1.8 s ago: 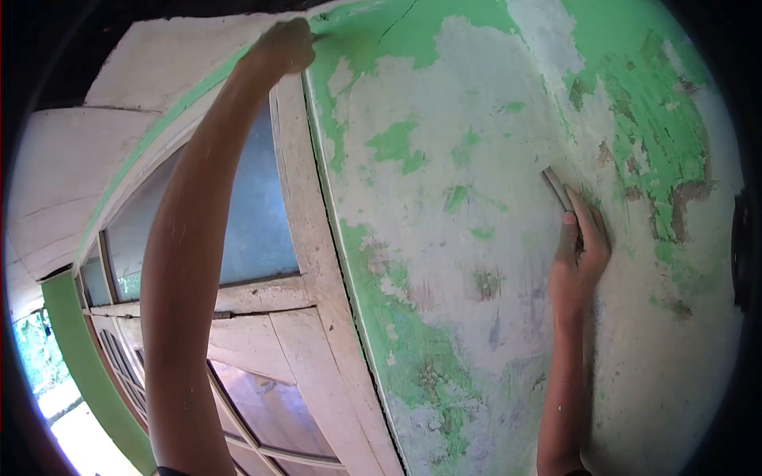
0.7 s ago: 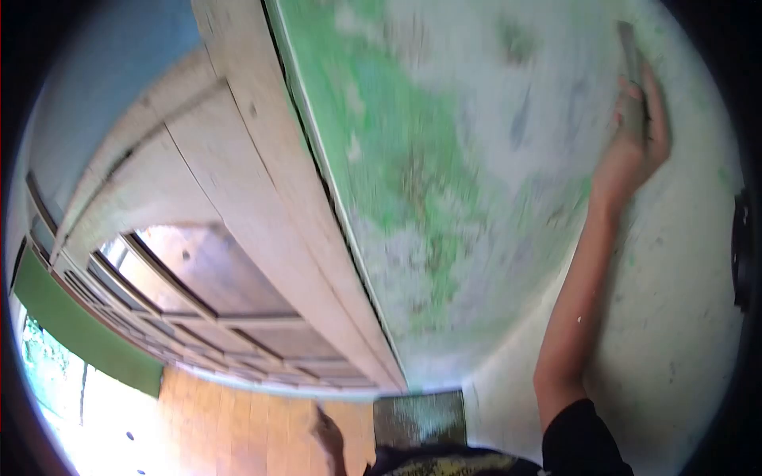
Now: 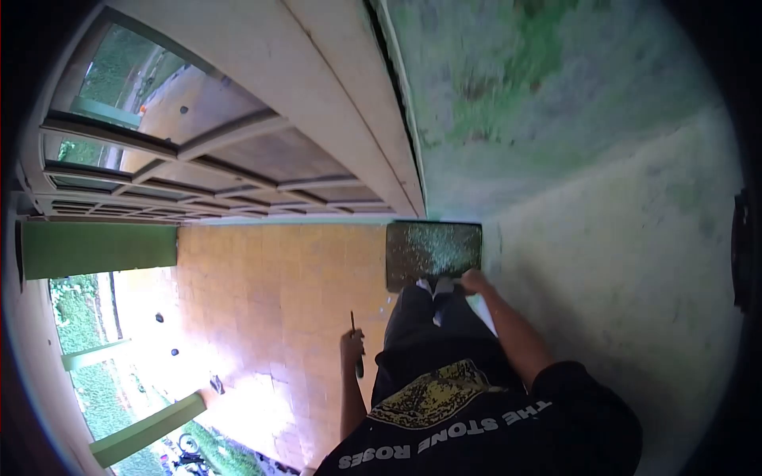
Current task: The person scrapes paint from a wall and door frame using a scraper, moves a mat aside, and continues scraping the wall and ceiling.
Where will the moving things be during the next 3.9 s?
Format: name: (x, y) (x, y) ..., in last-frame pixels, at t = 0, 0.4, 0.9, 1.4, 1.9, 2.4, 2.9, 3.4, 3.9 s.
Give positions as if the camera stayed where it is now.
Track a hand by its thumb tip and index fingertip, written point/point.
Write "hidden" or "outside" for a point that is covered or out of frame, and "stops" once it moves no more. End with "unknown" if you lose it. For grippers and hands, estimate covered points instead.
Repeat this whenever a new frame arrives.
paint scraper with dark green-black handle: (356, 345) (364, 369) (354, 385) (360, 368) (392, 294) (392, 299) (391, 302) (387, 278) (387, 277)
small flat grey strip: (457, 281) (488, 282) (474, 332) (465, 358) (467, 289) stops
left hand: (359, 329)/(363, 338) (364, 374)/(362, 380) (359, 386)/(357, 391) (365, 367)/(363, 371) (396, 282)/(395, 290) (397, 289)/(393, 296) (396, 292)/(394, 299) (391, 273)/(389, 276) (393, 272)/(390, 275)
right hand: (459, 281)/(465, 281) (482, 287)/(482, 287) (446, 383)/(447, 387) (458, 359)/(463, 361) (460, 286)/(463, 287) (461, 289)/(462, 294) stops

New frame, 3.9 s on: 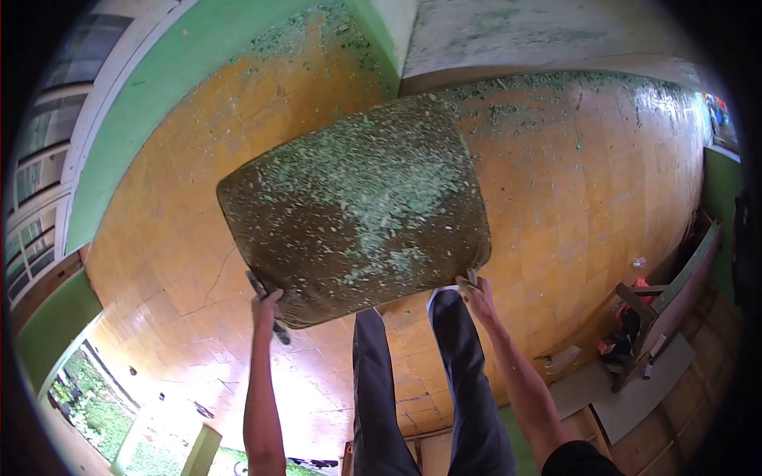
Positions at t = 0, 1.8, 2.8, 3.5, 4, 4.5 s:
paint scraper with dark green-black handle: (269, 308) (255, 437) (91, 426) hidden hidden hidden
small flat grey strip: (472, 278) (496, 414) hidden hidden hidden hidden
dark brown mat-topped stool: (357, 208) (549, 138) (549, 138) (549, 138) (549, 138) hidden
left hand: (278, 289)/(274, 300) (261, 443)/(267, 447) (62, 403)/(88, 402) unknown
right hand: (458, 277)/(464, 291) (482, 419)/(487, 405) (193, 447)/(140, 365) unknown

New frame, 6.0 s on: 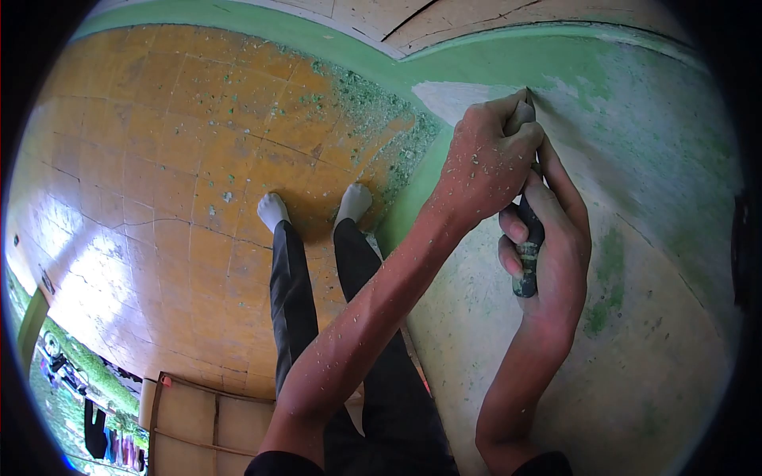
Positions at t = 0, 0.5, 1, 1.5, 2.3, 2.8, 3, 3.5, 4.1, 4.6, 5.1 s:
paint scraper with dark green-black handle: (527, 200) (566, 215) (595, 214) (572, 210) (629, 261) (612, 252) (620, 251) (602, 239) (607, 241) (634, 266) (595, 233)
small flat grey strip: (522, 115) (547, 125) (569, 119) (551, 111) (618, 150) (608, 147) (605, 145) (598, 136) (588, 123) (622, 140) (581, 123)
left hand: (537, 129)/(525, 142) (572, 135)/(552, 154) (586, 124)/(576, 153) (575, 132)/(568, 156) (618, 149)/(599, 168) (611, 153)/(593, 171) (606, 151)/(586, 168) (606, 159)/(588, 174) (603, 143)/(584, 164) (618, 149)/(595, 165) (610, 155)/(589, 163)
right hand: (534, 174)/(524, 136) (593, 192)/(555, 150) (625, 183)/(581, 145) (601, 166)/(561, 133) (663, 232)/(625, 173) (646, 223)/(608, 177) (653, 227)/(614, 174) (635, 205)/(595, 163) (658, 231)/(622, 189) (675, 238)/(643, 193) (629, 198)/(597, 166)

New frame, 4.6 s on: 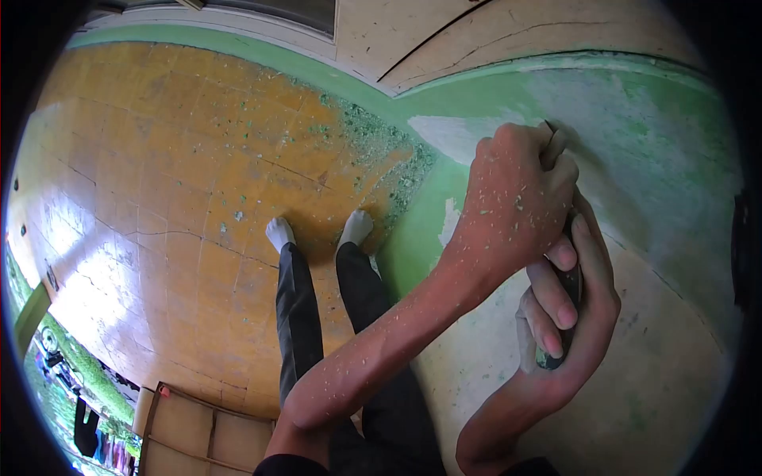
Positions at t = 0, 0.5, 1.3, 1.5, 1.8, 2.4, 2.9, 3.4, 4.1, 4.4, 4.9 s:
paint scraper with dark green-black handle: (567, 244) (536, 225) (559, 239) (556, 239) (565, 244) (550, 234) (437, 205) (440, 207) (516, 204) (516, 202) (522, 204)
small flat grey strip: (554, 148) (521, 140) hidden hidden hidden hidden hidden hidden (502, 156) (500, 152) (507, 153)
left hand: (548, 155)/(534, 171) (545, 162)/(533, 171) (553, 151)/(536, 167) (553, 153)/(535, 169) (546, 142)/(532, 153) (548, 144)/(531, 159) (430, 158)/(428, 169) (416, 180)/(409, 167) (524, 157)/(510, 186) (522, 156)/(512, 182) (521, 149)/(504, 174)
right hand: (591, 210)/(557, 181) (556, 191)/(529, 171) (589, 211)/(552, 175) (583, 203)/(548, 172) (595, 206)/(561, 166) (581, 196)/(546, 158) (433, 203)/(442, 172) (436, 228)/(439, 196) (517, 227)/(525, 184) (519, 218)/(522, 181) (533, 216)/(525, 181)

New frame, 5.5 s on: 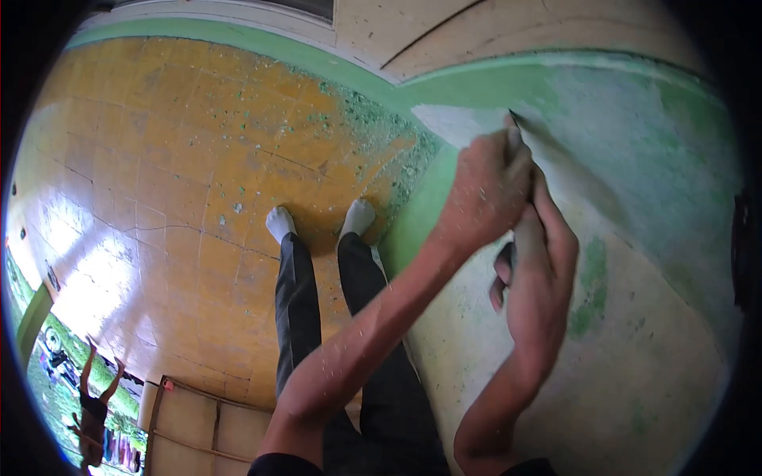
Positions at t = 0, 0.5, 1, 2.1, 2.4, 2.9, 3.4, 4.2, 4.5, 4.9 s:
paint scraper with dark green-black handle: (520, 202) (497, 186) (513, 193) (511, 198) (513, 200) (513, 200) (517, 195) stops
small flat grey strip: (513, 143) (490, 137) (505, 145) (502, 138) (503, 136) (504, 135) (502, 132) (492, 139) (497, 140) (499, 135)
left hand: (519, 146)/(505, 160) (501, 138)/(492, 158) (519, 144)/(501, 166) (518, 153)/(505, 165) (510, 139)/(498, 154) stops
right hand: (532, 214)/(522, 178) (504, 191)/(500, 162) (516, 208)/(516, 166) (516, 214)/(515, 181) (517, 197)/(515, 161) (517, 214)/(511, 181) (521, 209)/(520, 165) (510, 206)/(521, 160) (507, 204)/(520, 161) (505, 196)/(510, 154)

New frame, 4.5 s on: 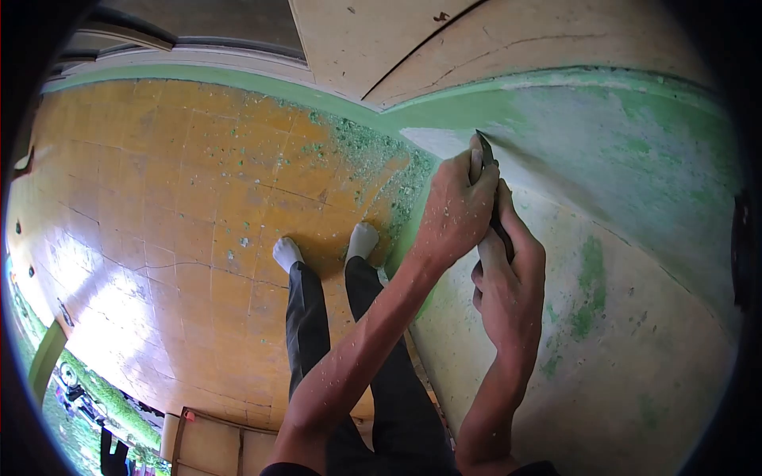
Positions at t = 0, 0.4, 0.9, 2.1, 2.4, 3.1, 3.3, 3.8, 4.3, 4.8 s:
paint scraper with dark green-black handle: (495, 214) (496, 212) (497, 211) (486, 214) (493, 219) (474, 205) (469, 203) (466, 200) (455, 192) (446, 184)
left hand: (492, 165)/(478, 184) (492, 163)/(481, 175) (491, 164)/(481, 183) (478, 155)/(471, 177) (487, 165)/(473, 178) (467, 160)/(462, 170) (469, 159)/(461, 167) (458, 158)/(450, 164) (444, 151)/(436, 160) (432, 152)/(431, 156)
right hand: (488, 227)/(499, 181) (486, 219)/(490, 175) (491, 224)/(496, 179) (481, 227)/(491, 183) (480, 227)/(488, 182) (461, 199)/(469, 166) (450, 200)/(458, 166) (450, 199)/(458, 171) (445, 196)/(452, 168) (434, 191)/(436, 165)

